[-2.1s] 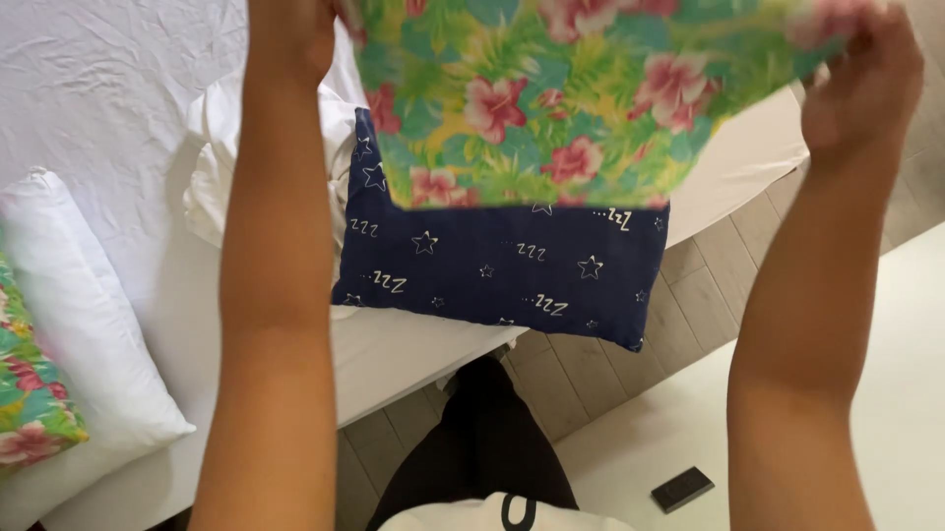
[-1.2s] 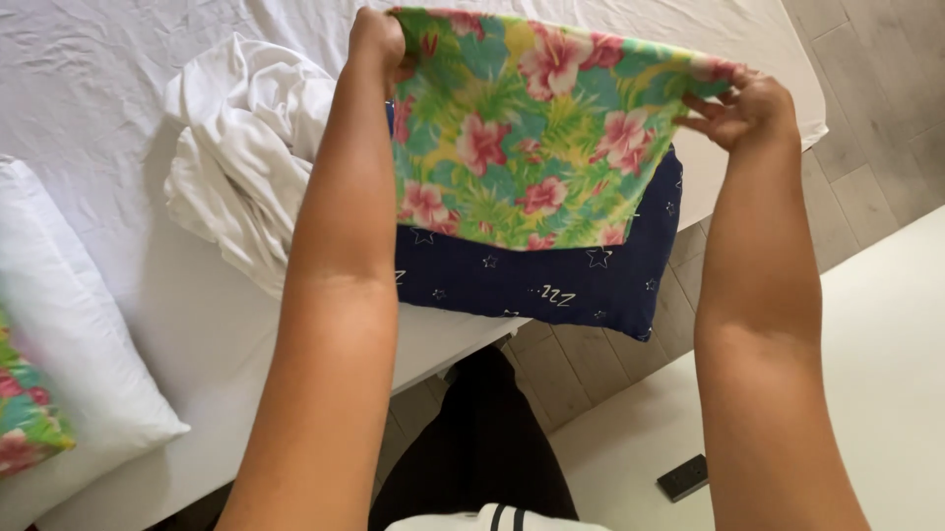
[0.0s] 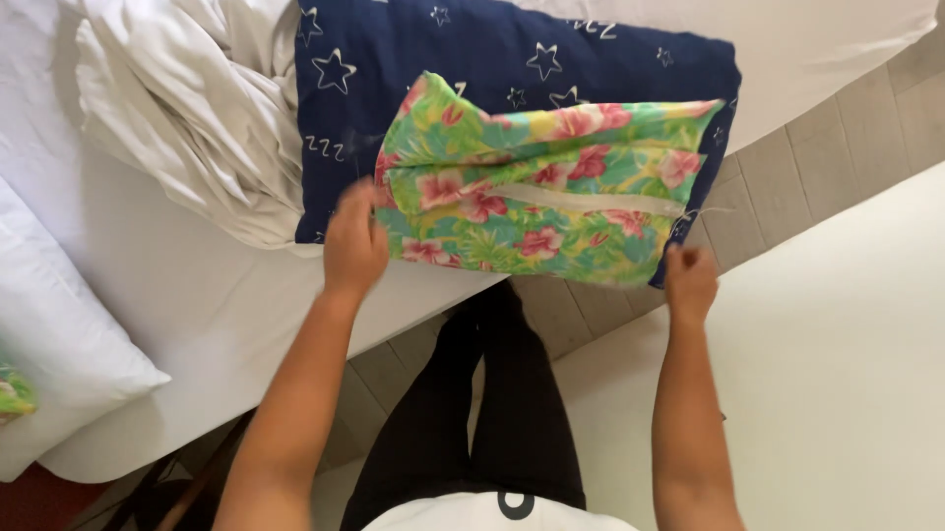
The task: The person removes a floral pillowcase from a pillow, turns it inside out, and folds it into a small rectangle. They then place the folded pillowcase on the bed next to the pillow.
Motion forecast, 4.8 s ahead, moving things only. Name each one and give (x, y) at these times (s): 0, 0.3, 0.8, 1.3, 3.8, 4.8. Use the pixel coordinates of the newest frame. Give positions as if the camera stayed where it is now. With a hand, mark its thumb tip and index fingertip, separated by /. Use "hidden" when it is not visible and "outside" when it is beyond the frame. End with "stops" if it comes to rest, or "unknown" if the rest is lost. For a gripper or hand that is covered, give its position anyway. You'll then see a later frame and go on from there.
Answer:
green floral pillowcase: (534, 192) (533, 200) (542, 175) (551, 166) (515, 142) (514, 138)
left hand: (376, 219)/(377, 191) (438, 132)/(429, 98) (434, 99)/(432, 108) (473, 215)/(484, 147) unknown
right hand: (671, 248)/(682, 254) (654, 155)/(714, 118) (698, 88)/(695, 102) (694, 62)/(691, 74) (684, 30)/(692, 38) (663, 44)/(672, 46)

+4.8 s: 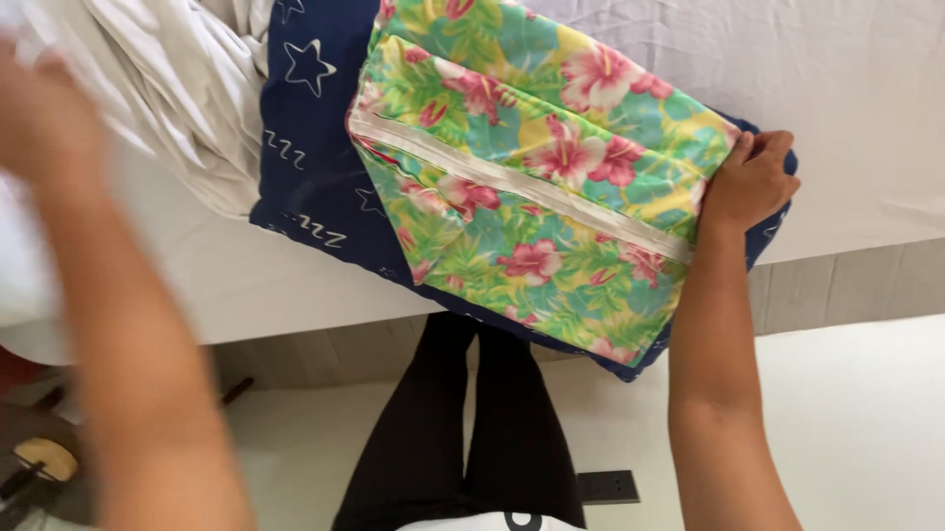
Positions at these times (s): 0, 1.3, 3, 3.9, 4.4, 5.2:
green floral pillowcase: (534, 177) (555, 187) (540, 178) (558, 182) (542, 168) (547, 168)
left hand: (107, 74)/(59, 45) (454, 26)/outside (520, 60)/(505, 57) (446, 58)/(433, 5) (404, 33)/(393, 14) (644, 184)/(654, 151)
right hand: (749, 135)/(758, 143) (707, 160)/(744, 126) (678, 204)/(734, 181) (737, 198)/(769, 190) (778, 195)/(796, 199) (694, 190)/(727, 156)

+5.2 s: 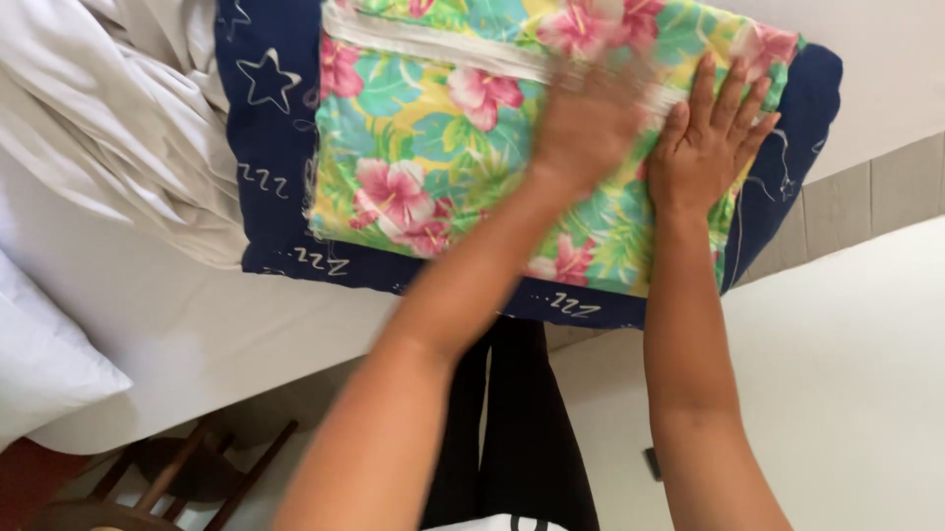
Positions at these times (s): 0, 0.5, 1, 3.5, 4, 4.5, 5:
green floral pillowcase: (524, 125) (540, 138) (528, 139) (540, 140) (543, 132) (526, 143) (525, 187)
left hand: (628, 111)/(630, 74) (394, 26)/outside (495, 93)/(474, 55) unknown
right hand: (683, 105)/(709, 60) (450, 164)/(461, 139) (658, 202)/(699, 168) (662, 109)/(730, 71) (614, 77)/(662, 24) (749, 71)/(768, 61) (721, 220)/(720, 226)

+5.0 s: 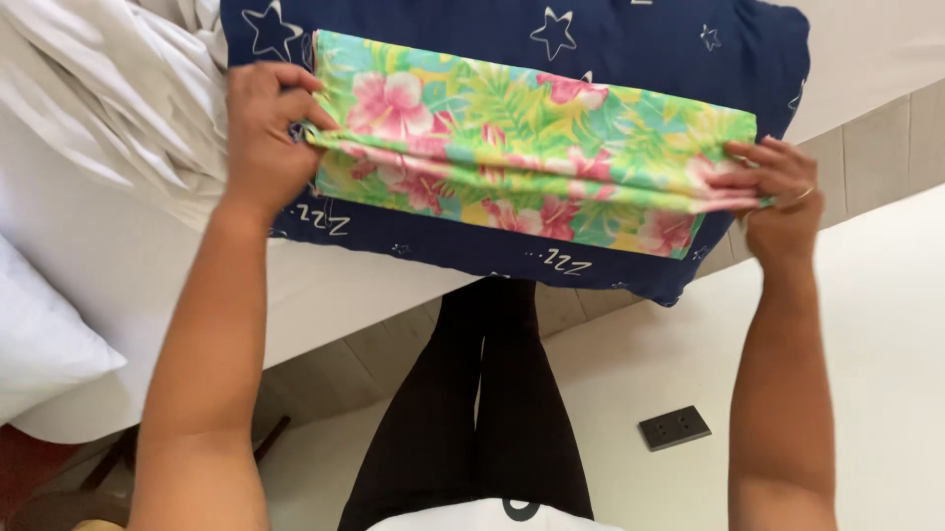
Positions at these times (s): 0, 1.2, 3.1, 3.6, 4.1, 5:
green floral pillowcase: (524, 145) (521, 145) (560, 43) (527, 146) (500, 141) (514, 143)
left hand: (330, 139)/(329, 129) (556, 147)/(556, 95) unknown
right hand: (716, 181)/(715, 186) (632, 152)/(676, 112) (804, 110)/(824, 109) (640, 191)/(639, 161) (598, 147)/(621, 105) (565, 139)/(591, 94)

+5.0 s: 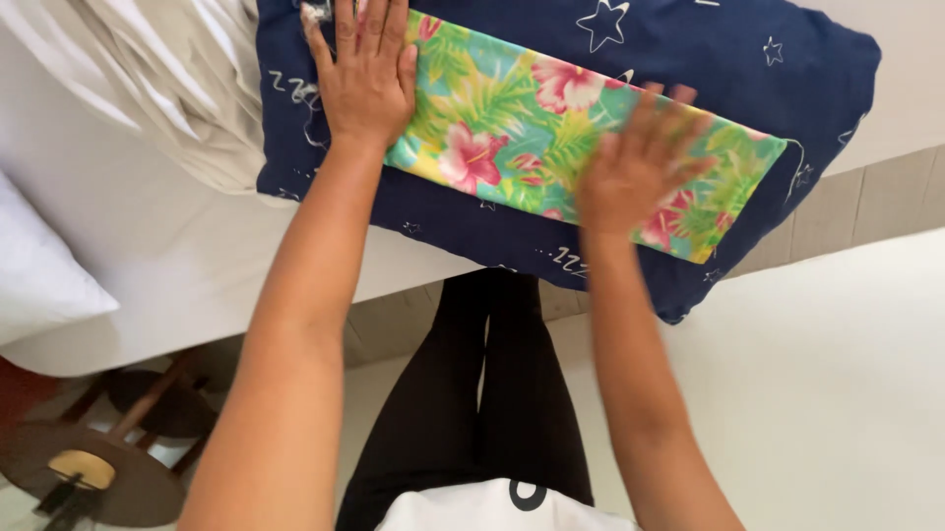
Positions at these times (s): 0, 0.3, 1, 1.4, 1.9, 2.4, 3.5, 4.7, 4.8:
green floral pillowcase: (549, 130) (565, 141) (550, 138) (532, 138) (545, 134) (554, 131) (712, 14) (558, 101) (560, 104)
left hand: (415, 44)/outside (416, 46)/outside (369, 110)/(359, 87) (468, 191)/(459, 178) (437, 175)/(434, 132) (645, 222)/(663, 166) outside (404, 51)/(359, 1) (402, 61)/(347, 21)
right hand: (602, 133)/(637, 89) (446, 123)/(454, 67) (685, 147)/(740, 119) (684, 145)/(739, 117) (687, 146)/(744, 117) (635, 143)/(669, 101) outside (618, 99)/(665, 48) (589, 103)/(634, 49)

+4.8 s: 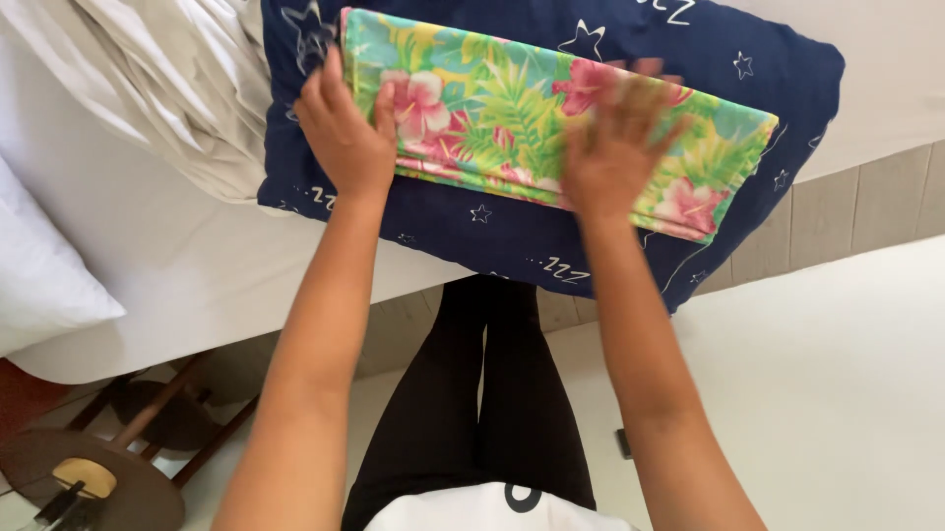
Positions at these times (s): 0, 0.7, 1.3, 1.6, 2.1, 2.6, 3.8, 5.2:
green floral pillowcase: (543, 124) (642, 163) (731, 181) (684, 178) (658, 167) (663, 166) (515, 110) (519, 125)
left hand: (391, 85)/(338, 49) (644, 214)/(644, 101) (729, 157)/(720, 134) (687, 138)/(684, 107) (726, 220)/(758, 163) (596, 108)/(598, 51) (601, 236)/(605, 163) (455, 70)/(427, 12)
right hand: (572, 122)/(613, 71) (521, 216)/(537, 173) (626, 270)/(624, 259) (713, 162)/(736, 122) (715, 155)/(746, 117) (635, 137)/(672, 93) (656, 174)/(587, 128) (604, 172)/(569, 142)

